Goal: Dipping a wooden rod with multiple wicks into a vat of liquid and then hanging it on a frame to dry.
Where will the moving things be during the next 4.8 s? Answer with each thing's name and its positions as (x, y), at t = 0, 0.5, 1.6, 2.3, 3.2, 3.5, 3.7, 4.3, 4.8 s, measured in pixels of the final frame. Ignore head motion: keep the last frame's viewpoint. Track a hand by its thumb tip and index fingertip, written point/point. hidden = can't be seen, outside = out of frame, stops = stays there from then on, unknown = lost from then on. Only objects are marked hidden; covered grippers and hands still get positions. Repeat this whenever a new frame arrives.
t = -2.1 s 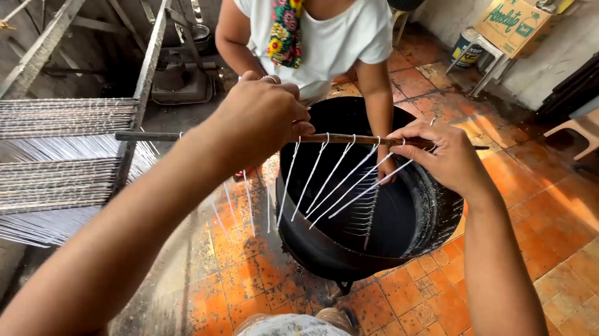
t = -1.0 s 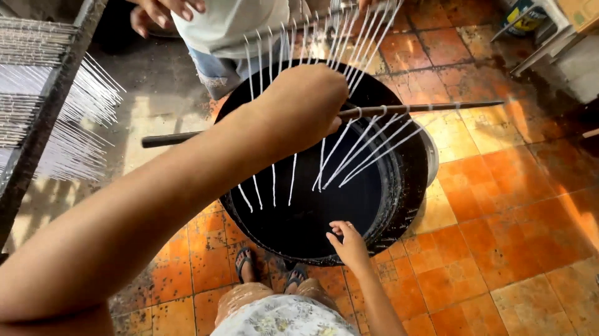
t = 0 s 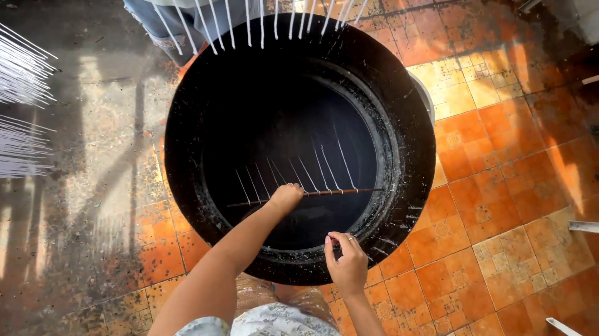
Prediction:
wooden rod with white wicks: (304, 194) (298, 195) (293, 168) (327, 154) (353, 216) (320, 130) (316, 146) (301, 187) (302, 189)
left hand: (295, 195)/(299, 194) (288, 197)/(293, 195) (290, 168)/(289, 169) (319, 156)/(320, 155) (333, 205)/(330, 197) (310, 132)/(312, 125) (308, 145)/(308, 143) (287, 190)/(294, 188) (287, 192)/(293, 191)
right hand: (329, 240)/(330, 235) (331, 236)/(330, 233) (326, 245)/(323, 241) (370, 299)/(371, 267) (404, 238)/(419, 207) (375, 244)/(388, 212) (344, 255)/(350, 231) (336, 241)/(337, 228) (333, 237)/(336, 230)

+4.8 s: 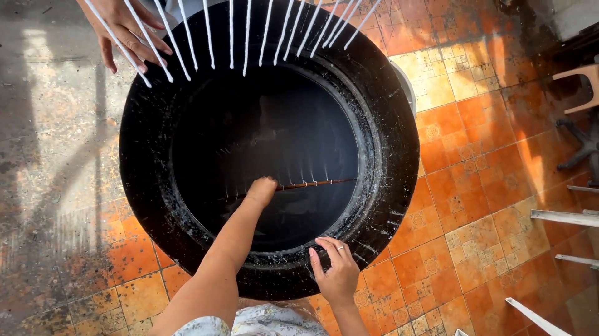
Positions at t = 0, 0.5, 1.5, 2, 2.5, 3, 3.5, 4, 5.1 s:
wooden rod with white wicks: (281, 188) (284, 157) (337, 241) (347, 241) (333, 255) (331, 270) (326, 268) (301, 250) (276, 151)
left hand: (265, 190)/(271, 189) (282, 159)/(281, 154) outside outside outside/(169, 331) (239, 300)/(247, 289) (313, 255)/(310, 248) (294, 245)/(298, 246) (258, 156)/(262, 157)
right hand: (312, 249)/(316, 242) (314, 256)/(314, 249) (360, 252)/(355, 239) (362, 254)/(361, 233) (347, 263)/(346, 249) (341, 278)/(339, 263) (340, 288)/(335, 275) (358, 282)/(367, 308) (291, 274)/(298, 283)

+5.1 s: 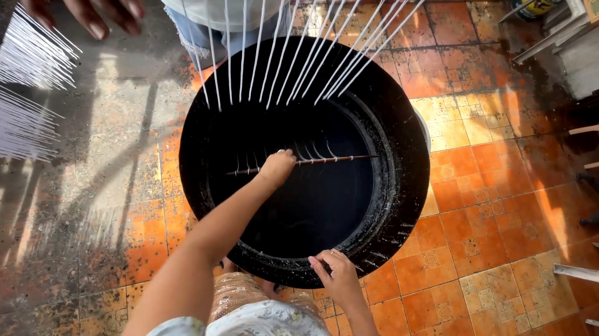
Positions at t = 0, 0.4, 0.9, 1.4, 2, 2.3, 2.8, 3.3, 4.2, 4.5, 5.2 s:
wooden rod with white wicks: (301, 162) (291, 180) (291, 187) (305, 157) (342, 201) (352, 197) (349, 191) (324, 136) (294, 184) (293, 169) (335, 163)
left hand: (285, 164)/(289, 166) (279, 183)/(282, 183) (279, 190)/(284, 191) (306, 159)/(300, 157) (330, 197)/(328, 192) (330, 190)/(329, 186) (334, 182)/(333, 177) (329, 130)/(325, 130) (287, 185)/(289, 184) (295, 168)/(294, 165) (346, 157)/(338, 140)
right hand: (309, 259)/(314, 270) (314, 253)/(320, 265) (312, 254)/(316, 265) (313, 239)/(309, 236) (343, 195)/(321, 190) (348, 195)/(330, 188) (350, 191)/(331, 183) (322, 240)/(304, 237) (326, 242)/(320, 238) (325, 242)/(321, 239) (378, 181)/(388, 160)

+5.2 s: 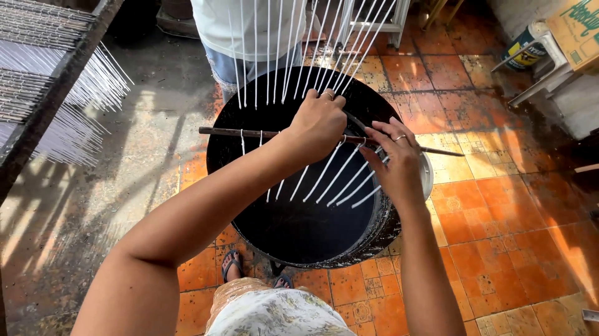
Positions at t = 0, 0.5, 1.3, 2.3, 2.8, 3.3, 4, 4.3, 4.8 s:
wooden rod with white wicks: (329, 139) (340, 152) (339, 158) (330, 165) (328, 167) (313, 141) (299, 187) (300, 199) (301, 195)
left hand: (339, 138)/(333, 125) (344, 154)/(339, 140) (307, 162)/(303, 149) (331, 168)/(330, 161) (330, 167)/(328, 162) (313, 139)/(316, 142) (299, 186)/(299, 187) (292, 200)/(297, 200) (295, 195)/(299, 196)
right hand: (361, 147)/(369, 130) (390, 166)/(394, 155) (389, 169)/(389, 164) unknown

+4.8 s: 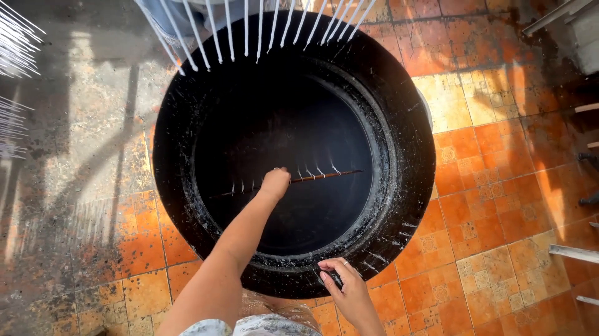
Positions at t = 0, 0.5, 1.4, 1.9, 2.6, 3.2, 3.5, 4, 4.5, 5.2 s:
wooden rod with white wicks: (286, 182) (300, 142) (342, 258) (341, 250) (316, 150) (282, 162) (282, 188) (283, 150) (307, 135) (327, 213)
left hand: (280, 182)/(284, 182) (303, 132)/(303, 139) (334, 253)/(351, 209) (294, 237)/(316, 204) (322, 148)/(318, 140) (294, 166)/(290, 160) (287, 189)/(286, 187) (293, 153)/(290, 148) (322, 142)/(318, 136) (343, 225)/(341, 213)
right hand: (322, 272)/(318, 266) (379, 226)/(375, 215) (376, 268)/(373, 254) (377, 268)/(373, 253) (367, 206)/(372, 180) (345, 231)/(344, 218) (339, 234)/(336, 220) (341, 242)/(340, 228) (411, 204)/(415, 184) (436, 234)/(437, 216)

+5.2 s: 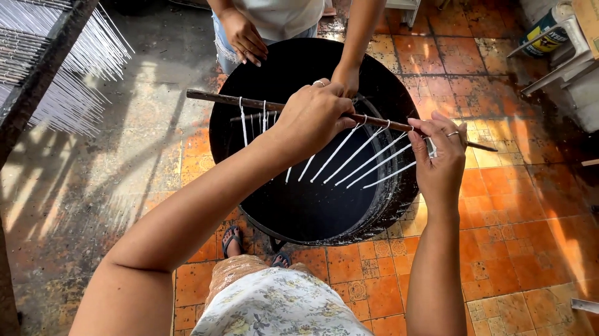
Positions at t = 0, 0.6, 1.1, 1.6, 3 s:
wooden rod with white wicks: (341, 117) (341, 120) (341, 130) (327, 138) (315, 135)
left hand: (351, 123)/(350, 116) (349, 127)/(347, 117) (347, 134)/(345, 128) (332, 138)/(331, 134) (321, 137)/(317, 136)
right hand: (410, 130)/(411, 121) (410, 131)/(408, 122) (414, 136)/(423, 119) (370, 181)/(372, 186) (343, 200)/(349, 205)

